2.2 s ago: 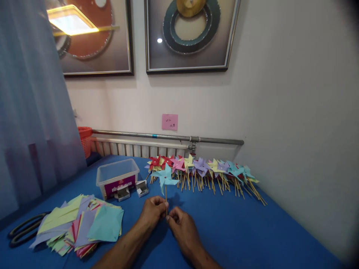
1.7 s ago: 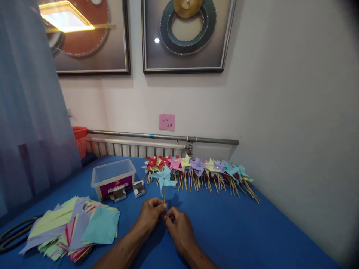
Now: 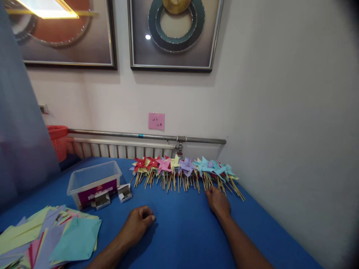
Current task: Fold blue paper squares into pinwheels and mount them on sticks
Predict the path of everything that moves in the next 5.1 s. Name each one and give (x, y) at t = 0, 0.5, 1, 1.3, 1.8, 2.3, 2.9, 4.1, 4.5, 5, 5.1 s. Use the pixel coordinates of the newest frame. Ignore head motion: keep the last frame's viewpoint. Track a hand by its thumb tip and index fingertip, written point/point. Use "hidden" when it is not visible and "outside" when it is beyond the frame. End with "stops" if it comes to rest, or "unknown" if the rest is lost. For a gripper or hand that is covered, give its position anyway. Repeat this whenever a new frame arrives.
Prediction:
blue pinwheel paper square: (77, 239) (77, 239) (77, 239) (80, 237) (63, 222) (138, 193) (160, 203) (161, 210) (161, 209) (157, 209) (157, 209)
left hand: (155, 217)/(151, 220) (153, 217)/(154, 221) (74, 234)/(76, 234) (57, 250)/(54, 253) (39, 238)/(37, 249) (139, 207)/(141, 210) (149, 198)/(148, 199) (152, 207)/(158, 208) (152, 205)/(156, 206) (157, 206)/(151, 210) (157, 205)/(150, 209)
right hand: (208, 189)/(207, 192) (188, 191)/(188, 194) (169, 206)/(170, 211) (167, 207)/(170, 213) (145, 224)/(148, 231) (158, 203)/(148, 202) (163, 199)/(159, 199) (159, 200)/(157, 204) (156, 205)/(157, 204) stops

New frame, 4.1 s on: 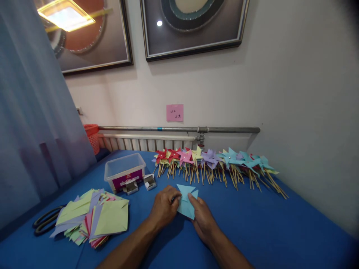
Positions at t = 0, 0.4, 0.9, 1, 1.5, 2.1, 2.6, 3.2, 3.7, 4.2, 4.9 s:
left hand: (177, 197)/(183, 199) (177, 195)/(182, 197) (183, 196)/(176, 200) (182, 195)/(175, 199) (182, 193)/(174, 198) (181, 194)/(175, 198) (180, 196)/(176, 200) (182, 197)/(176, 201) stops

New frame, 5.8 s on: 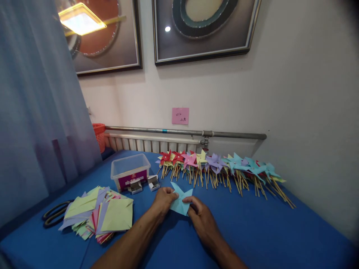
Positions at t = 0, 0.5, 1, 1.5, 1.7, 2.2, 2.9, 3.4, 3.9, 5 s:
blue pinwheel paper square: (181, 200) (183, 202) (185, 203) (186, 203) (186, 204) (186, 204) (179, 197) (182, 195) (183, 195) (188, 201)
left hand: (181, 194)/(174, 196) (183, 197)/(177, 199) (186, 198)/(180, 200) (189, 199)/(181, 201) (189, 199)/(180, 201) (190, 201)/(181, 203) (179, 194)/(174, 195) (183, 195)/(176, 197) (182, 196)/(176, 199) (189, 202)/(184, 203)
right hand: (187, 206)/(182, 200) (186, 199)/(188, 204) (187, 199)/(189, 203) (188, 198)/(190, 190) (189, 198)/(190, 191) (189, 198)/(190, 191) (180, 211)/(177, 203) (184, 199)/(183, 205) (184, 201)/(186, 209) (186, 197)/(186, 201)

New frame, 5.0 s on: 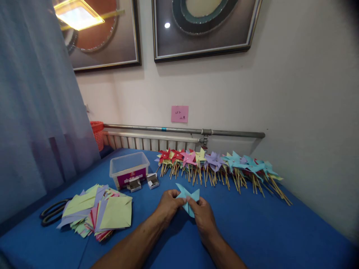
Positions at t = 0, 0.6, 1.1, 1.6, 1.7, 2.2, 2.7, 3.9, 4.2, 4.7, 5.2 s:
small open box of pins: (135, 185) (135, 185) (135, 185) (135, 185) (135, 185) hidden hidden (148, 185) stops
left hand: (188, 199)/(183, 201) (188, 200)/(183, 199) (188, 199)/(183, 199) (189, 199)/(183, 200) (188, 199)/(183, 201) (149, 185)/(149, 186) unknown

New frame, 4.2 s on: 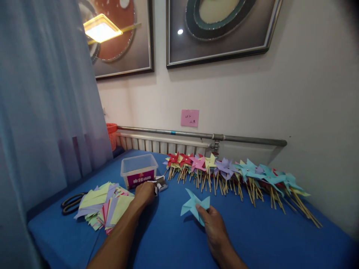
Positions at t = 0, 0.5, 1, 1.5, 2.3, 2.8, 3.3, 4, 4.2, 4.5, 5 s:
small metal pin: hidden hidden hidden hidden hidden (177, 208) (182, 203) (188, 196) (194, 205) (193, 205) hidden
left hand: (151, 191)/(153, 192) (151, 191)/(154, 191) (156, 192)/(158, 193) (153, 193)/(155, 193) (174, 206)/(180, 209) (172, 206)/(178, 208) (173, 210)/(177, 212) (187, 199)/(186, 202) (193, 207)/(192, 207) (192, 207)/(192, 208) (191, 205)/(191, 208)
right hand: (194, 202)/(193, 204) (194, 202)/(193, 203) (194, 202)/(193, 204) (194, 202)/(193, 204) (195, 202)/(197, 205) (201, 200)/(200, 203) (199, 200)/(200, 203) (197, 200)/(197, 201) (194, 201)/(193, 201) stops

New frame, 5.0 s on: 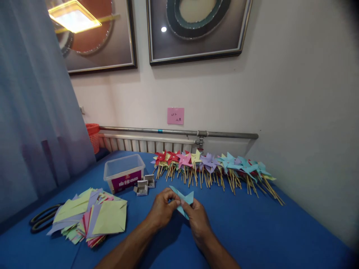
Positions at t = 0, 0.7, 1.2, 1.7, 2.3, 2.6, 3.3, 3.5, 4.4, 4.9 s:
blue pinwheel paper square: (182, 200) (182, 200) (181, 201) (181, 201) (182, 202) (181, 202) (179, 203) (179, 204) (178, 205) (180, 202)
left hand: (178, 201)/(178, 204) (177, 201)/(177, 202) (176, 201)/(176, 202) (178, 198)/(174, 198) (181, 203)/(176, 204) (179, 202)/(176, 203) stops

